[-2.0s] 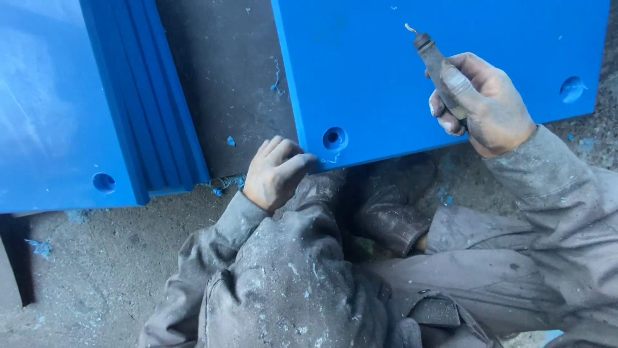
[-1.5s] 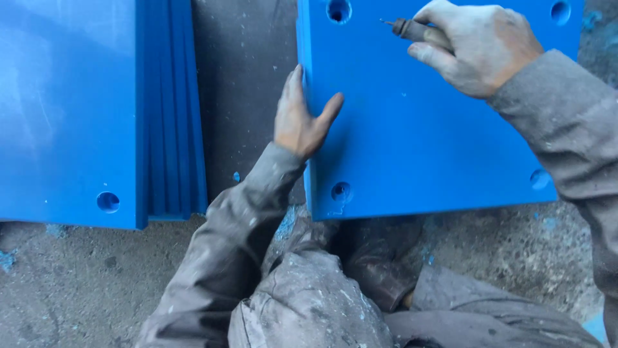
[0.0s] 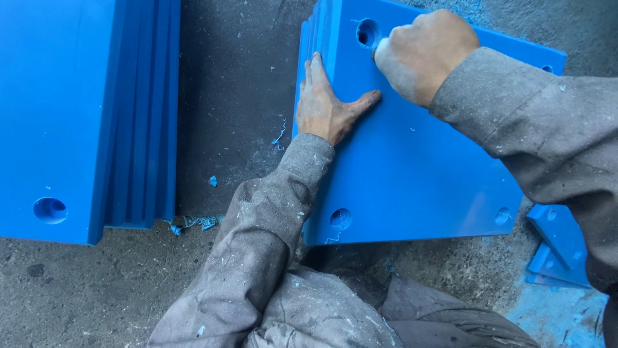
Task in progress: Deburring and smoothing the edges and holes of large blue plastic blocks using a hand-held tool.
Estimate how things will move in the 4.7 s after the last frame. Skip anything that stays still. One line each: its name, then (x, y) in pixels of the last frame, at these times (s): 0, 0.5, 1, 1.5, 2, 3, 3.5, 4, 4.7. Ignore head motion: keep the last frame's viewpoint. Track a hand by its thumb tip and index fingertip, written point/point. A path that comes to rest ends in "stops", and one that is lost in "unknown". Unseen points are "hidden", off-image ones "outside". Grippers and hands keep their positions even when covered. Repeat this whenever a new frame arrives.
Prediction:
hand-held deburring tool: (379, 48) (384, 37) (389, 25) (396, 11) (582, 63) (556, 95) (527, 77) (578, 77) (535, 82)
left hand: (378, 96)/(313, 54) (374, 96)/(307, 53) (365, 98)/(301, 62) (363, 95)/(297, 62) (347, 105)/(297, 72) (336, 103)/(294, 71) (345, 101)/(302, 58) (339, 103)/(296, 64) (345, 102)/(301, 63)

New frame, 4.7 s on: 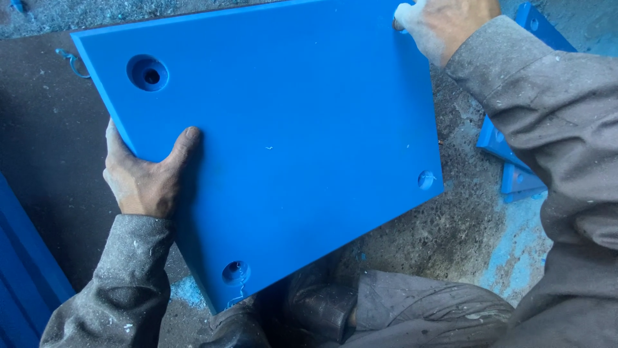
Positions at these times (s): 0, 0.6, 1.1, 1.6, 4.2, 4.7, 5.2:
hand-held deburring tool: (399, 24) (410, 22) (418, 20) (525, 84) outside outside (282, 199)
left hand: (192, 134)/(123, 106) (191, 139)/(127, 112) (189, 139)/(122, 120) (175, 133)/(119, 116) outside unknown

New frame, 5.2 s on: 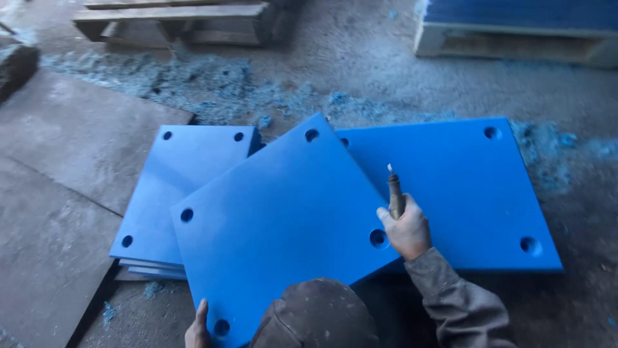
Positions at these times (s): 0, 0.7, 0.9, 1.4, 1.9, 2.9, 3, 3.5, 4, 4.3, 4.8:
hand-held deburring tool: (396, 196) (566, 212) outside (567, 251) (589, 262) (584, 261) (576, 269) (548, 231) (504, 247) (365, 241) (349, 230)
blue plastic block with four holes: (280, 232) (408, 197) (409, 198) (405, 188) (401, 197) stops
right hand: (380, 209)/(392, 210) (533, 219)/(548, 227) (597, 223)/(612, 232) (547, 256)/(562, 265) (580, 268)/(584, 248) (574, 263)/(588, 258) (569, 271)/(578, 267) (540, 238)/(551, 229) (493, 257)/(499, 238) (365, 249)/(362, 237) (353, 237)/(358, 230)

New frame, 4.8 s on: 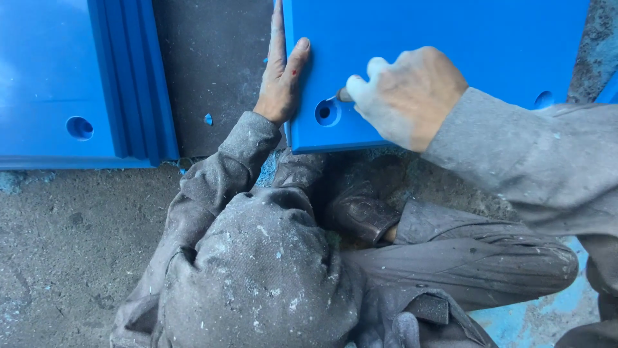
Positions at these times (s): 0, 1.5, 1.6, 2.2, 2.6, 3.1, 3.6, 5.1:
hand-held deburring tool: (348, 95) outside outside outside outside outside outside outside
left hand: (301, 55)/(274, 11) (316, 8)/outside (318, 2)/outside outside outside outside outside outside
right hand: (356, 108)/(360, 94) outside outside outside outside outside outside (608, 3)/outside

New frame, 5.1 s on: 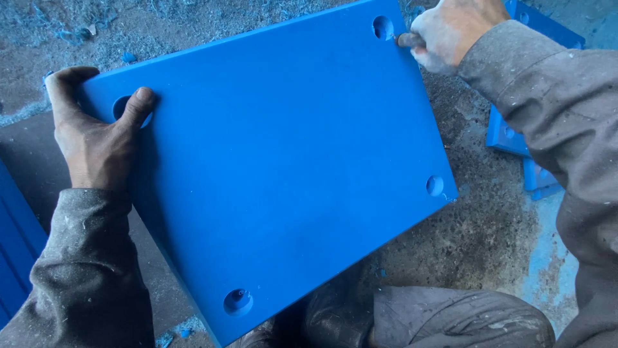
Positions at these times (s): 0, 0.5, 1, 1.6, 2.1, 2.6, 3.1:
hand-held deburring tool: (411, 41) (409, 34) (408, 28) (391, 28) (511, 32) (515, 191) hidden
left hand: (149, 103)/(91, 83) (152, 115)/(96, 93) (130, 103)/(85, 93) (135, 105)/(90, 92) (108, 120)/(67, 92) (150, 278)/(118, 258) (213, 335)/(193, 335)

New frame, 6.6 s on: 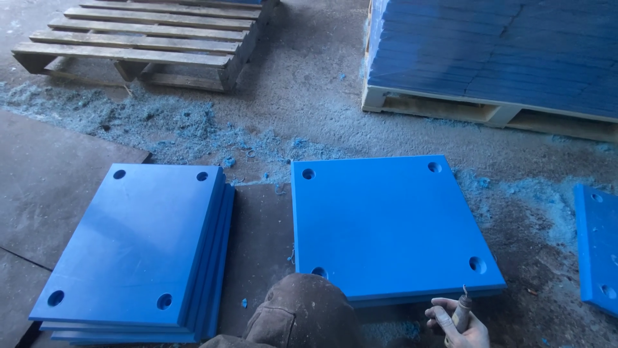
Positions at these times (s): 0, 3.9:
hand-held deburring tool: (462, 317) (282, 253)
blue plastic block with four holes: (135, 237) (204, 280)
right hand: (440, 308)/(438, 304) (278, 270)/(288, 268)

